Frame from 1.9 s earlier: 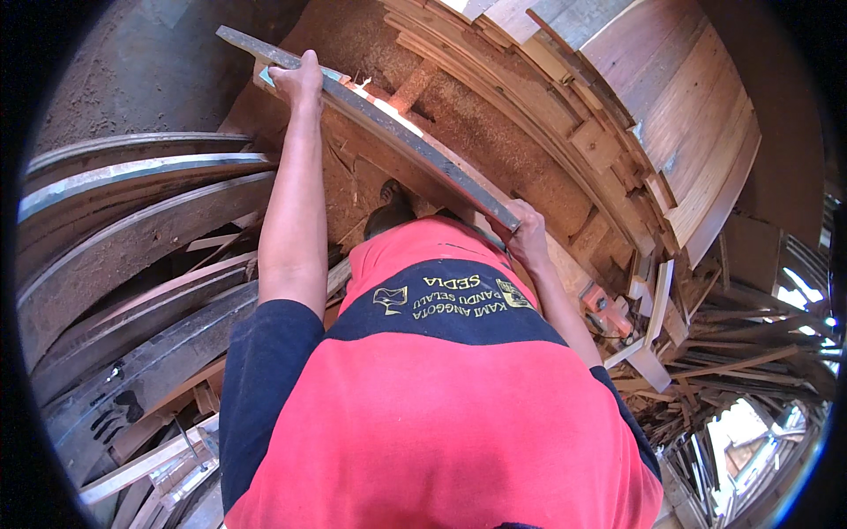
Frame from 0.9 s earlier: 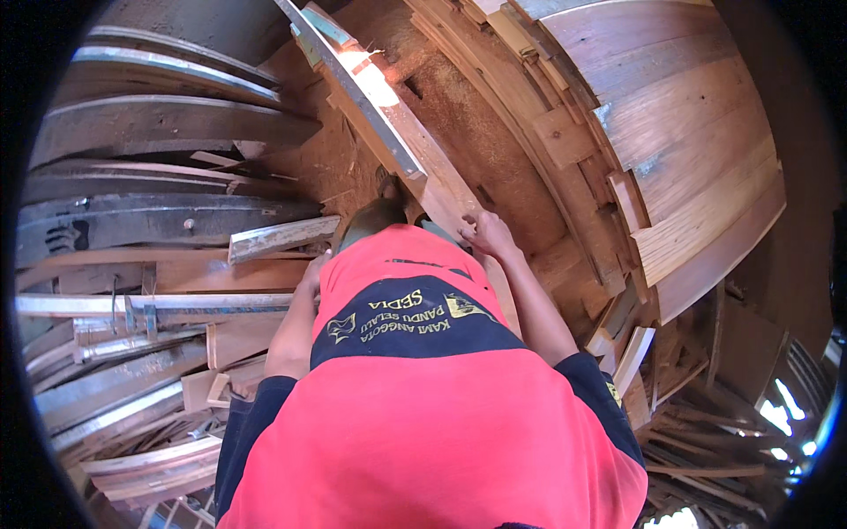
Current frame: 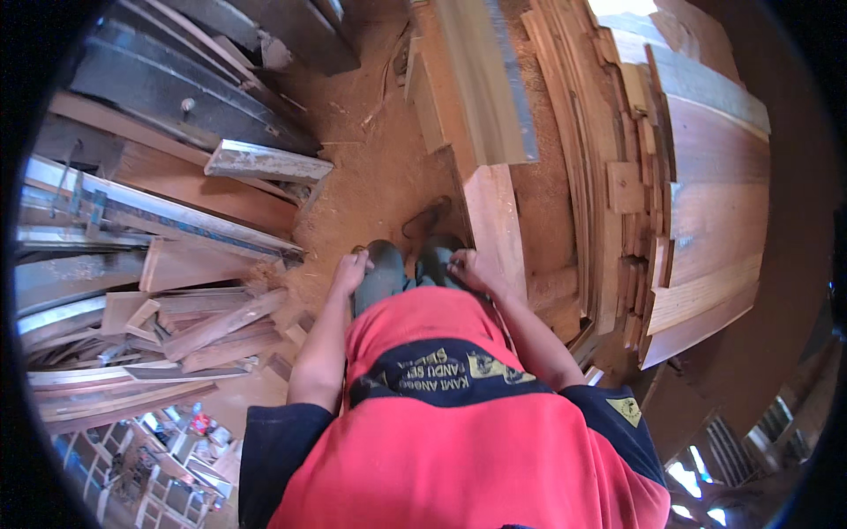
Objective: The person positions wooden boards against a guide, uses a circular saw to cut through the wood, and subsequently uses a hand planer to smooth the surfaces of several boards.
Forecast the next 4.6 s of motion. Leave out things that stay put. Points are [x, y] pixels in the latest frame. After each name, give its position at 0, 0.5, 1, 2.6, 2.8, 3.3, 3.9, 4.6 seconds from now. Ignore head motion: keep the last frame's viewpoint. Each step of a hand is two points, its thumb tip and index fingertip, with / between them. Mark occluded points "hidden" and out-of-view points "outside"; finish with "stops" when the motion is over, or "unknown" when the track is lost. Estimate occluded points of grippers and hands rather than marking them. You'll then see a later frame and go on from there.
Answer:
pale wooden board with a grey weathered edge: [490, 66] [490, 66] [490, 66] [490, 66] [490, 66] [486, 49] [423, 3] [657, 104]
orange electric hand planer with a blue knob: [525, 358] [525, 358] [525, 358] [525, 358] [525, 358] [520, 367] [520, 365] [562, 308]
left hand: [368, 255]/[368, 258] [370, 311]/[364, 303] [369, 315]/[362, 309] [365, 203]/[359, 200] [413, 49]/[406, 42] [494, 4]/outside outside [656, 62]/[655, 59]
right hand: [450, 269]/[454, 261] [412, 320]/[424, 319] [417, 329]/[429, 328] [520, 334]/[528, 330] [525, 406]/[538, 389] [512, 393]/[522, 384] [514, 392]/[520, 384] [554, 337]/[549, 342]

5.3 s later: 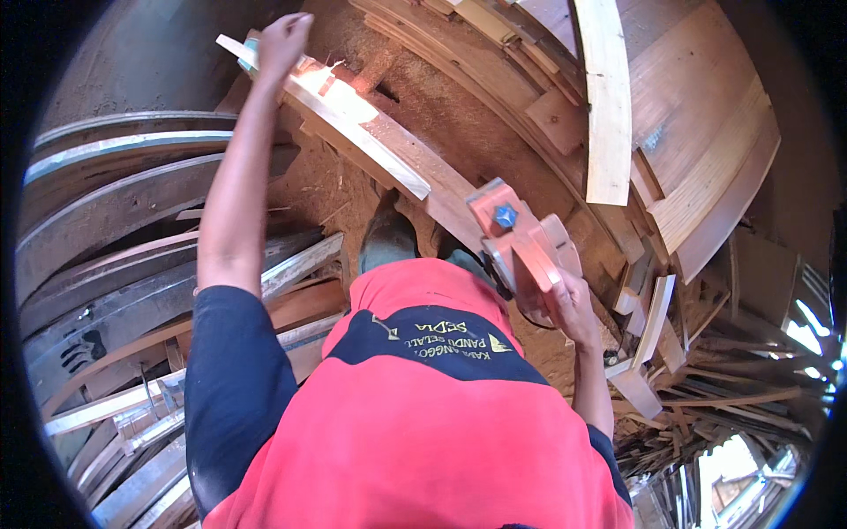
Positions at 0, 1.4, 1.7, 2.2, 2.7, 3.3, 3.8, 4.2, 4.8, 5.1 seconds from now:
orange electric hand planer with a blue knob: [525, 249] [429, 191] [365, 137] [504, 224] [471, 230] [439, 199] [397, 162] [359, 131] [311, 97] [305, 90]
right hand: [551, 284]/[537, 276] [443, 201]/[452, 224] [356, 130]/[370, 148] [546, 239]/[535, 266] [497, 256]/[499, 266] [456, 222]/[463, 234] [401, 172]/[421, 197] [349, 127]/[380, 156] [288, 78]/[315, 110] [279, 73]/[305, 99]

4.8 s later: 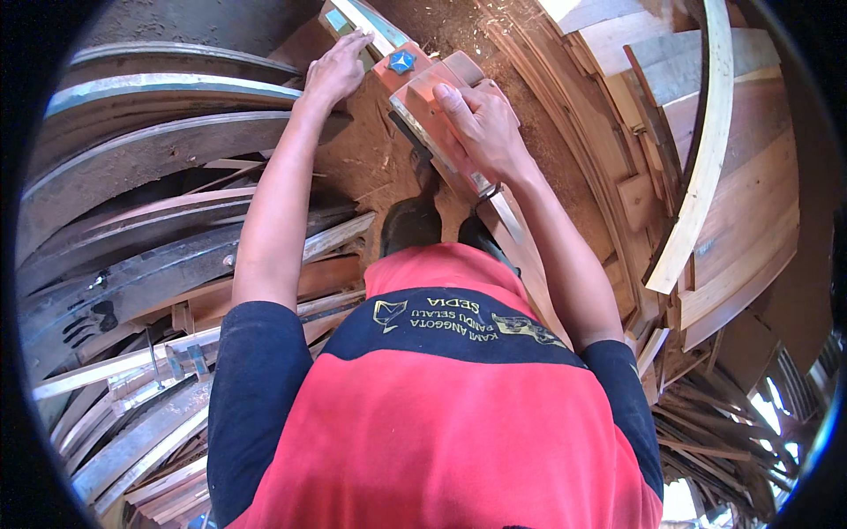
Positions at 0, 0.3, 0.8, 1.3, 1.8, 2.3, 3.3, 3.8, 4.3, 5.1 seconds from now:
pale wooden board with a grey weathered edge: [711, 139] [711, 139] [711, 139] [711, 139] [711, 139] [711, 139] [711, 139] [711, 139] [711, 139] [657, 128]
orange electric hand planer with a blue knob: [434, 102] [430, 95] [415, 80] [372, 35] [349, 10] outside [568, 309] [562, 316] [579, 333] [594, 349]
left hand: [353, 60]/[370, 33] [407, 123]/[411, 118] [495, 252]/[522, 232] [493, 258]/[513, 240] [487, 258]/[505, 243] [488, 236]/[504, 246] [360, 205]/[350, 208] [440, 202]/[429, 202] [464, 137]/[457, 130] [456, 179]/[426, 159]
right hand: [442, 87]/[451, 128] [434, 78]/[442, 111] [405, 58]/[420, 87] [352, 1]/[360, 18] outside outside [579, 357]/[590, 343] [583, 358]/[589, 350] [590, 371]/[600, 356] [653, 269]/[647, 248]

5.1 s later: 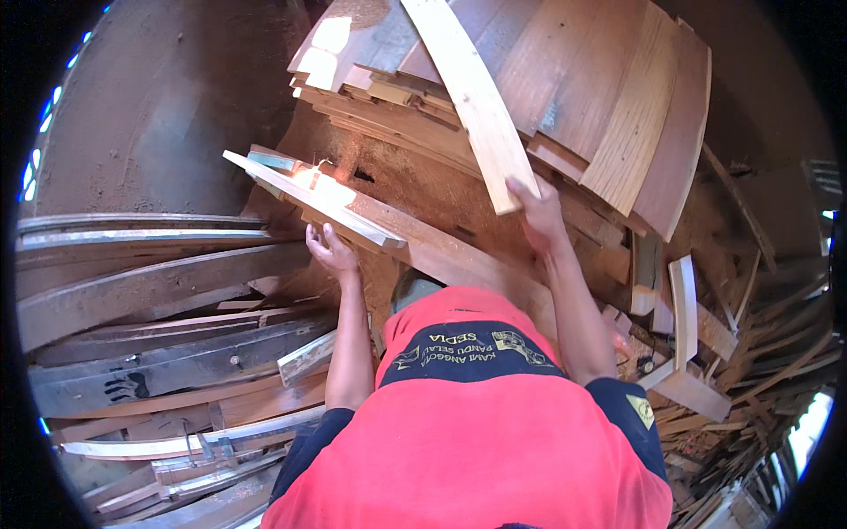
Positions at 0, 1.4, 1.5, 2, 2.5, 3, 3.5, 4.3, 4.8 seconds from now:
pale wooden board with a grey weathered edge: [470, 86] [290, 199] [292, 194] [288, 198] [296, 191] [294, 193] [281, 192] [300, 195] [319, 207]
left hand: [324, 226]/[309, 225] [333, 189]/[307, 184] [338, 190]/[303, 186] [288, 169]/[276, 172] [282, 157]/[271, 162] [279, 159]/[271, 167] [261, 145]/[228, 147] [261, 210]/[255, 199] [398, 394]/[401, 395]
right hand: [508, 179]/[505, 171] [449, 290]/[454, 275] [451, 292]/[456, 276] [393, 253]/[396, 240] [390, 245]/[393, 234] [394, 247]/[398, 237] [392, 247]/[391, 239] [406, 249]/[410, 238] [309, 411]/[311, 409]

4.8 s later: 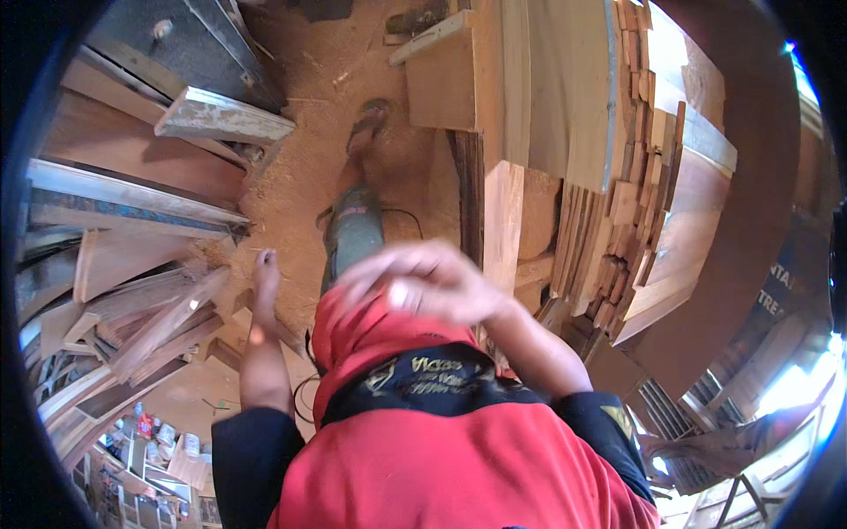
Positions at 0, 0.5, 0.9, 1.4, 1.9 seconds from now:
black pen: hidden hidden hidden [483, 221] [463, 156]
left hand: [273, 249]/[270, 249] [284, 285]/[285, 282] [257, 224]/[260, 223] [587, 11]/outside [629, 97]/[627, 75]
right hand: [384, 305]/[343, 282] [211, 528]/[216, 506] unknown

